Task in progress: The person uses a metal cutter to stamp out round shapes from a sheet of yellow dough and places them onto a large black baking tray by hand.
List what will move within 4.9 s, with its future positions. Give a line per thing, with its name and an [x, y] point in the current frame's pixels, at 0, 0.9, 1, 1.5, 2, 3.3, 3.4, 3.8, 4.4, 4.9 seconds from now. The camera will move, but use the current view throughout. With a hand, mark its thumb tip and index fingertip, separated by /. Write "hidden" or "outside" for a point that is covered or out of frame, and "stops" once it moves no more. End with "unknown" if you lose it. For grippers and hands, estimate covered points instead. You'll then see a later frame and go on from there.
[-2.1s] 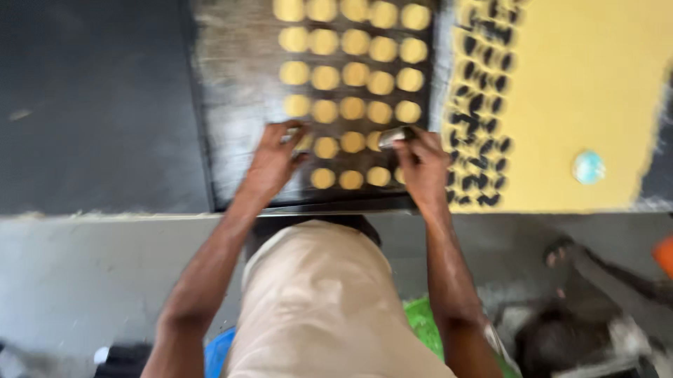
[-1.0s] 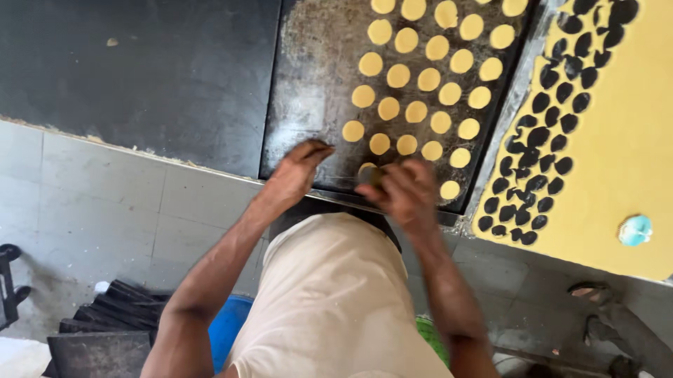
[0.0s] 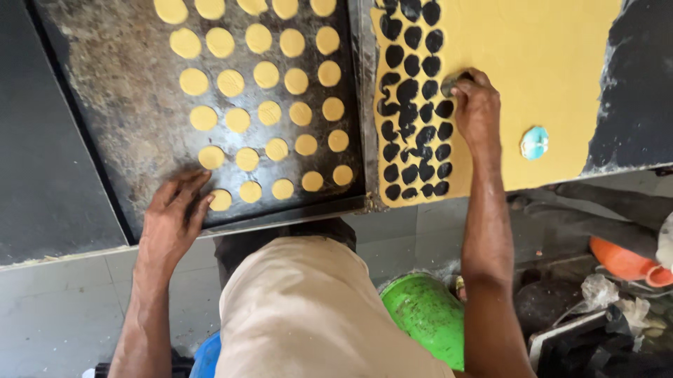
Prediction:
metal dough cutter: [451, 86] [241, 25] [292, 77] [481, 82] [333, 66] [478, 38] [477, 41] [170, 31] [455, 35] [475, 26]
yellow dough round: hidden outside [171, 6] [144, 2] outside stops
yellow dough round: hidden hidden hidden hidden hidden hidden hidden hidden [133, 24] [166, 21]
left hand: [210, 197]/[206, 172] [186, 20]/outside [188, 14]/outside [149, 33]/outside [97, 33]/[79, 8] [95, 37]/[87, 16] [97, 43]/[88, 26] [121, 58]/[112, 21] [160, 55]/[129, 17] [111, 73]/[96, 51]
right hand: [457, 86]/[453, 83] [245, 35]/[261, 44] [308, 84]/[319, 84] [490, 94]/[481, 90] [334, 69]/[349, 61] [485, 35]/[492, 29] [477, 31]/[488, 28] [162, 40]/[189, 27] [457, 41]/[451, 43] [478, 12]/[487, 12]

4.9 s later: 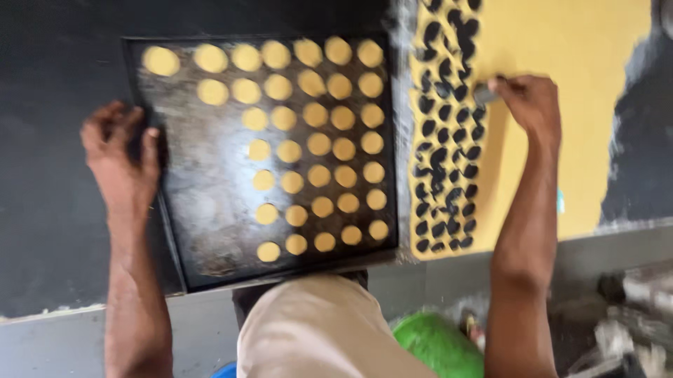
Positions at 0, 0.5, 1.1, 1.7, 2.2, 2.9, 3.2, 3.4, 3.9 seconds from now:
metal dough cutter: [486, 92] [163, 93] [508, 84] [414, 82] [308, 114] [495, 35] [453, 50] [264, 115] [362, 114]
yellow dough round: hidden [151, 110] [158, 103] [167, 96] stops
yellow dough round: hidden hidden hidden hidden [211, 115] [220, 119] [226, 127] stops
left hand: [152, 131]/[142, 112] [170, 113]/[152, 88] [168, 126]/[134, 93] [166, 152]/[165, 134] [223, 137]/[205, 105] [221, 129]/[196, 106] [176, 143]/[163, 122] [165, 144]/[160, 125] [188, 147]/[159, 125]
right hand: [489, 81]/[497, 81] [160, 96]/[201, 95] [517, 86]/[504, 87] [413, 87]/[422, 86] [313, 117]/[315, 116] [505, 26]/[500, 29] [456, 45]/[462, 44] [255, 130]/[279, 115] [374, 119]/[377, 113]

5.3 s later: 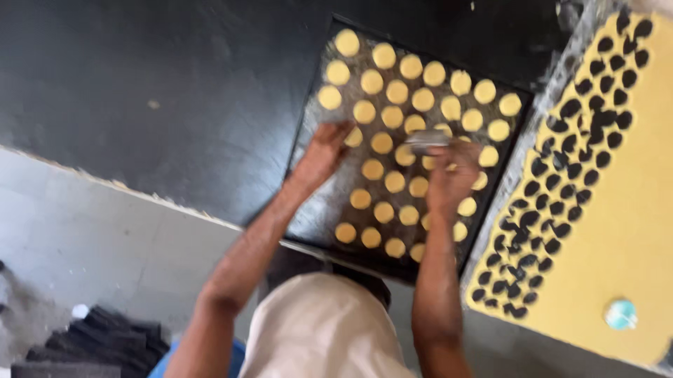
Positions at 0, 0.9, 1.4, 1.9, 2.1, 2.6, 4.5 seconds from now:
metal dough cutter: [426, 142] [626, 93] [411, 133] [481, 147] [631, 121] [631, 83] [661, 67]
left hand: [343, 144]/[352, 118] [330, 142]/[327, 128] [313, 130]/[317, 115] [319, 144]/[312, 118] [313, 148]/[300, 117] [285, 155]/[279, 142] [294, 182]/[289, 169]
right hand: [432, 140]/[429, 138] [639, 90]/[638, 86] [407, 140]/[425, 138] [493, 147]/[494, 148] [641, 132]/[627, 126] [649, 83]/[657, 79] outside

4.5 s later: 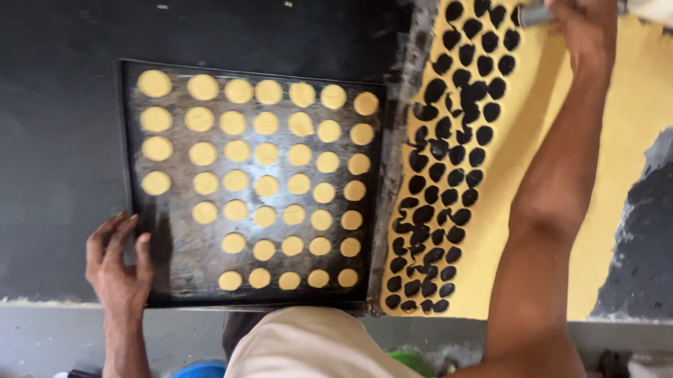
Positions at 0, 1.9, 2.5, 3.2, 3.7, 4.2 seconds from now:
metal dough cutter: [533, 15] hidden [226, 235] [434, 312] [461, 276] [245, 255]
yellow dough round: hidden hidden hidden [192, 257] [205, 236] [205, 236]
left hand: [146, 236]/[135, 224] [153, 205]/[139, 197] [170, 237]/[175, 222] [206, 238]/[195, 217] [151, 257]/[149, 243] [203, 236]/[217, 220]
right hand: [551, 2]/[554, 2] [533, 8]/[526, 16] [231, 242]/[242, 229] [434, 324]/[428, 320] [470, 281]/[472, 281] [238, 256]/[258, 251]

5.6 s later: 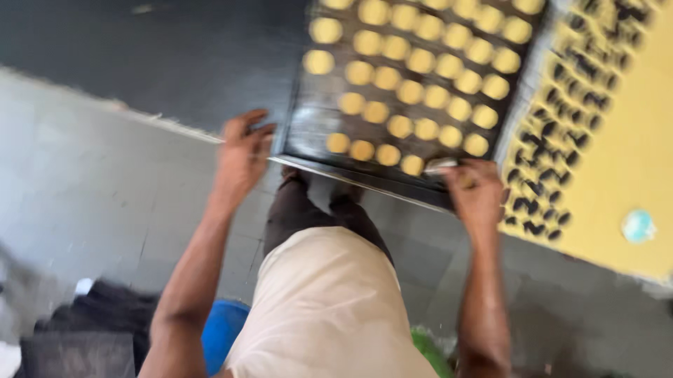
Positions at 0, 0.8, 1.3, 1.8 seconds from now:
metal dough cutter: [440, 167] [526, 196] [535, 183] [353, 113]
left hand: [265, 139]/[270, 127] [259, 139]/[264, 130] [244, 148]/[250, 139] [269, 129]/[271, 111]
right hand: [445, 171]/[459, 172] [532, 202]/[521, 198] [547, 183]/[546, 184] [342, 125]/[361, 117]

